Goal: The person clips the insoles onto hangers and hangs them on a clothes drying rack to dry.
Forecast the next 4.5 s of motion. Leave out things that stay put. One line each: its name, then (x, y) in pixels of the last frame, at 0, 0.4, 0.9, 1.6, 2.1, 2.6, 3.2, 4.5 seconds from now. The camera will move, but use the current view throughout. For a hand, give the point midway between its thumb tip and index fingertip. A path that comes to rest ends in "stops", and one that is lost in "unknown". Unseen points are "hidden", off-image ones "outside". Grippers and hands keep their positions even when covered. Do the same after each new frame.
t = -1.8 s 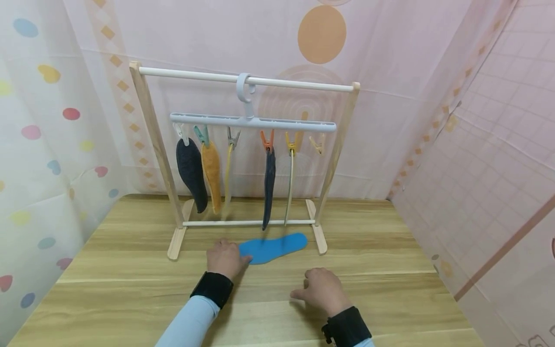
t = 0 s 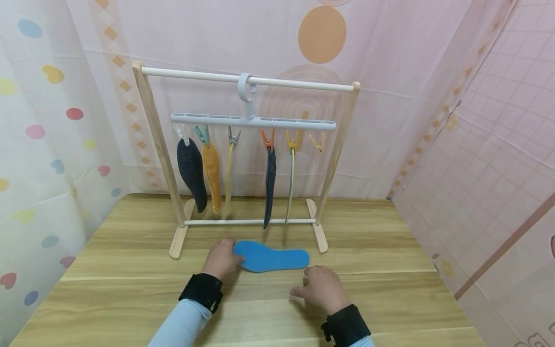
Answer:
blue insole: (271, 258) (274, 256) (277, 253) (278, 246) (277, 240) (273, 238) (273, 240) (281, 234)
left hand: (230, 252) (232, 254) (237, 247) (244, 233) (249, 226) (253, 219) (259, 215) (273, 210)
right hand: (285, 282) (284, 285) (285, 285) (285, 283) (286, 278) (288, 275) (294, 266) (301, 245)

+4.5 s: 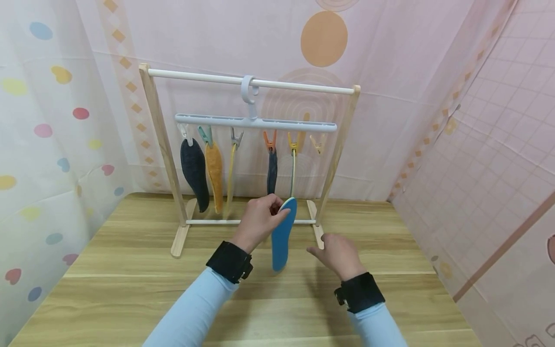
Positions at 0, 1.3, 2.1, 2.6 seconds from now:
blue insole: (282, 233) (291, 221) (295, 213) (296, 212)
left hand: (274, 209) (285, 197) (289, 190) (293, 186)
right hand: (301, 245) (313, 194) (309, 162) (301, 151)

